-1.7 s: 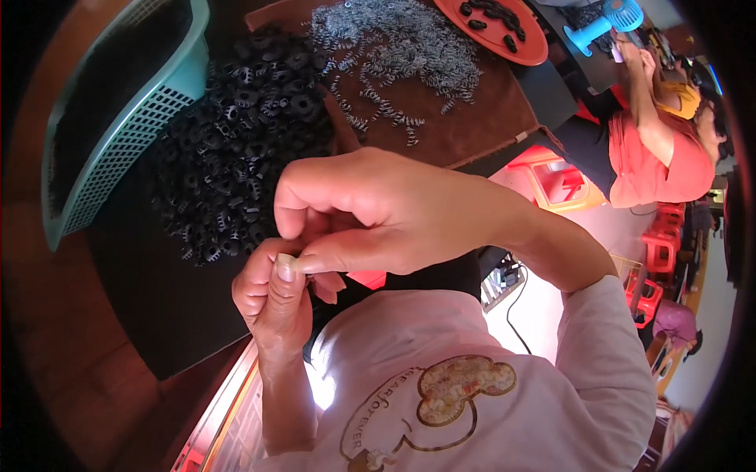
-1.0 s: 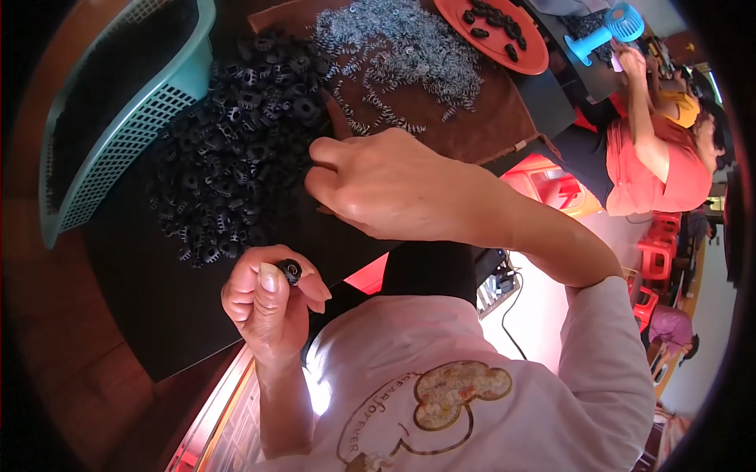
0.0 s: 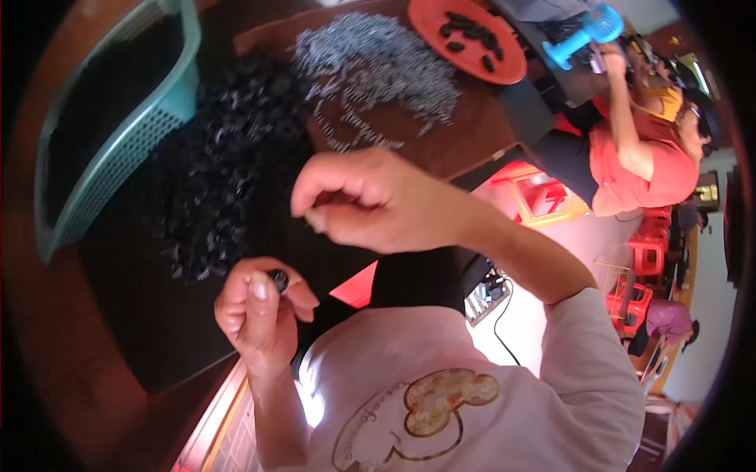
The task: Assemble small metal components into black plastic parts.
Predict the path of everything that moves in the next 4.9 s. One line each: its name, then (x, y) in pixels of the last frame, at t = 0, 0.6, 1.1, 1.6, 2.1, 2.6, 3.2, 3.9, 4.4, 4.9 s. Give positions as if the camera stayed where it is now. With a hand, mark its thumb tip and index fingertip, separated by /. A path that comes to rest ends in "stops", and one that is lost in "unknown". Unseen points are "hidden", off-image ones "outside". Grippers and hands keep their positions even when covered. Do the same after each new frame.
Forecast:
black toothed plastic shell: (276, 281) hidden hidden hidden (284, 274) (294, 272) (300, 273) (298, 262) (389, 133) (463, 44)
small black plastic insert: (305, 217) hidden hidden (288, 255) (291, 260) (298, 261) (306, 261) hidden hidden hidden
left hand: (255, 282)/(286, 274) (257, 284)/(272, 299) (257, 277)/(277, 290) (266, 277)/(275, 248) (272, 283)/(294, 263) (281, 280)/(304, 268) (295, 274)/(310, 266) (287, 270)/(302, 263) (296, 270)/(311, 270) (284, 271)/(311, 263)
right hand: (323, 220)/(311, 214) (282, 279)/(284, 277) (283, 277)/(284, 272) (304, 260)/(305, 262) (307, 264)/(304, 257) (314, 266)/(317, 262) (322, 264)/(333, 259) (313, 293)/(334, 253) (319, 283)/(319, 252) (453, 61)/(463, 29)

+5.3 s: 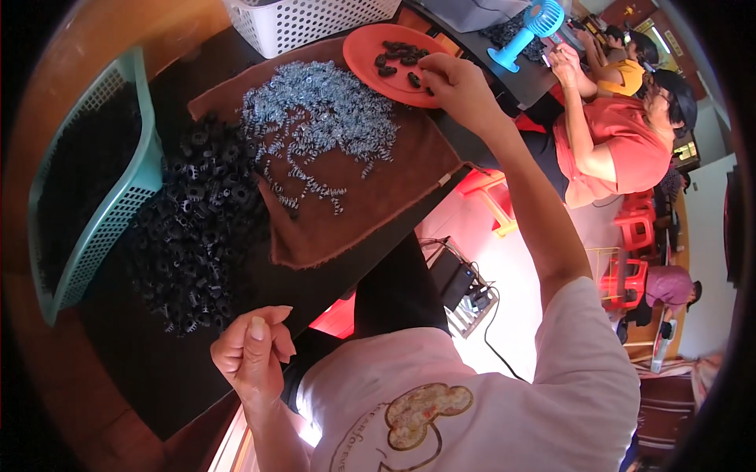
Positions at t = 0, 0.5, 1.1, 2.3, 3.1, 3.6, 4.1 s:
left hand: (254, 322)/(279, 311) (280, 321)/(296, 313) (298, 320)/(305, 316) (260, 317)/(271, 298) (250, 324)/(273, 313) stops
right hand: (428, 75)/(424, 63) (289, 226)/(288, 219) (277, 239)/(276, 227) (288, 294)/(247, 282) (381, 176)/(376, 169) (366, 171)/(358, 165) (347, 180)/(328, 176)

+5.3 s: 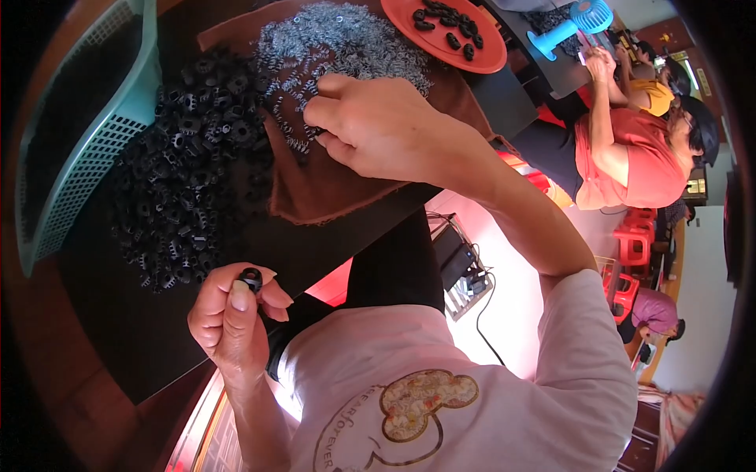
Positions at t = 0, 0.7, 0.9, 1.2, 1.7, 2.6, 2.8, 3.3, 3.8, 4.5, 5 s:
black toothed plastic shell: hidden (239, 274) (233, 272) (234, 271) (228, 272) (225, 278) (222, 279) (247, 281) (247, 283) (235, 280) (232, 278)
small metal spring: hidden hidden (290, 177) (235, 260) hidden hidden hidden hidden hidden hidden hidden
small black plastic insert: hidden hidden hidden hidden hidden hidden hidden hidden hidden (245, 207) (250, 258)
right hand: (338, 133)/(336, 125) (345, 126)/(334, 116) (306, 184)/(300, 179) (238, 253)/(241, 249) (240, 273)/(233, 268) (271, 301)/(226, 268) (270, 300)/(227, 270) (292, 183)/(287, 171) (279, 194)/(278, 184) (263, 218)/(263, 203) (267, 258)/(266, 244)

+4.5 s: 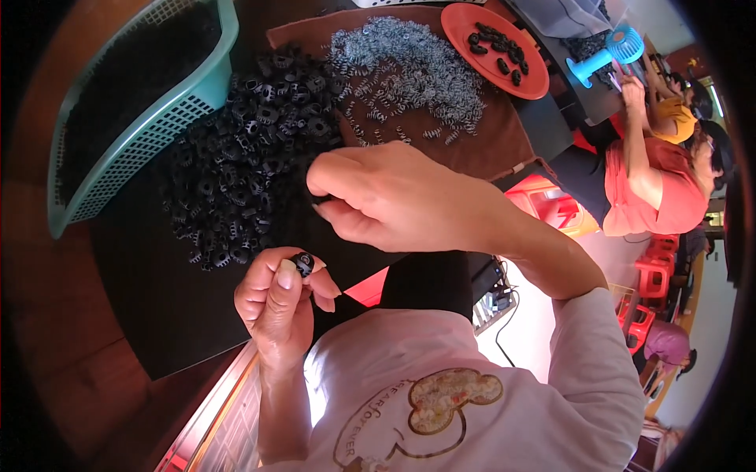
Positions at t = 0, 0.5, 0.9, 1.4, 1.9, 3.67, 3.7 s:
black toothed plastic shell: (301, 264) (299, 262) (303, 264) (314, 263) (317, 261) (502, 45) (502, 45)
small black plastic insert: (319, 198) (326, 244) (312, 254) (322, 253) (323, 252) hidden hidden
left hand: (282, 267)/(313, 262) (277, 266)/(310, 260) (280, 267)/(312, 259) (299, 267)/(318, 257) (300, 262)/(322, 254) (308, 261)/(337, 255) (308, 260)/(338, 254)
right hand: (334, 210)/(338, 196) (344, 245)/(342, 232) (329, 263)/(332, 253) (336, 265)/(345, 258) (338, 261)/(344, 258) (499, 64)/(503, 46) (502, 60)/(505, 44)

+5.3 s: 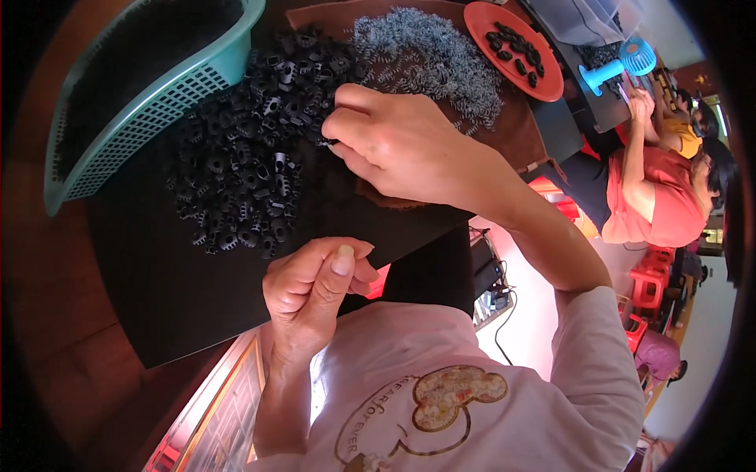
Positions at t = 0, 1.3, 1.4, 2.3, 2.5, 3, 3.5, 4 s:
black toothed plastic shell: hidden (327, 236) (326, 238) (332, 256) (329, 253) (303, 235) (306, 238) (312, 260)
small metal spring: hidden hidden hidden hidden (398, 123) (315, 219) (313, 243) (312, 264)
left hand: (349, 253)/(366, 248) (302, 242)/(329, 226) (301, 245)/(328, 229) (315, 259)/(337, 250) (310, 255)/(333, 247) (277, 242)/(318, 239) (281, 245)/(319, 233) (289, 266)/(320, 256)
right hand: (350, 152)/(354, 143) (356, 246)/(346, 219) (355, 252)/(344, 230) (419, 132)/(412, 123) (413, 131)/(415, 126) (340, 223)/(332, 218) (347, 258)/(324, 226) (355, 176)/(352, 170)

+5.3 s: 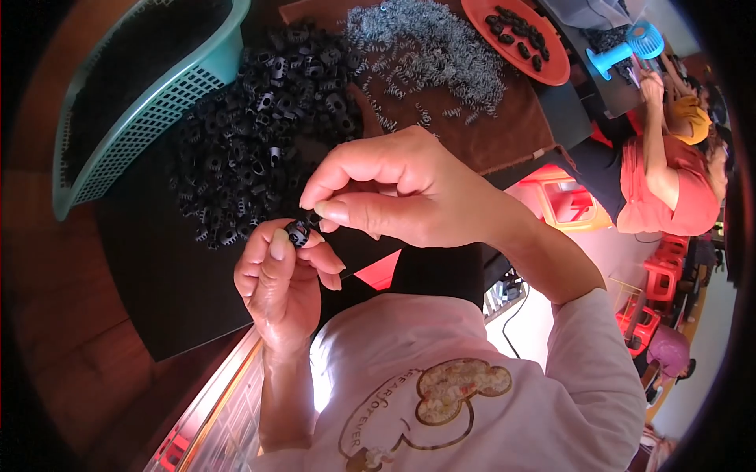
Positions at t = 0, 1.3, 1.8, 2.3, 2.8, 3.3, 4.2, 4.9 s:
black toothed plastic shell: (297, 234) (324, 239) (318, 234) (332, 241) (335, 250) (516, 37) hidden hidden
small black plastic insert: (312, 218) (332, 230) (324, 224) hidden hidden hidden hidden hidden
left hand: (271, 240)/(307, 231) (306, 241)/(330, 231) (304, 240)/(330, 237) (305, 249)/(321, 231) (315, 251)/(331, 232) (313, 247)/(352, 238) (334, 248)/(360, 242) unknown
right hand: (329, 222)/(322, 211) (347, 239)/(353, 232) (345, 235)/(343, 220) (347, 256)/(336, 206) (352, 252)/(343, 215) (509, 53)/(517, 36) (355, 153)/(347, 144) (358, 135)/(350, 126)

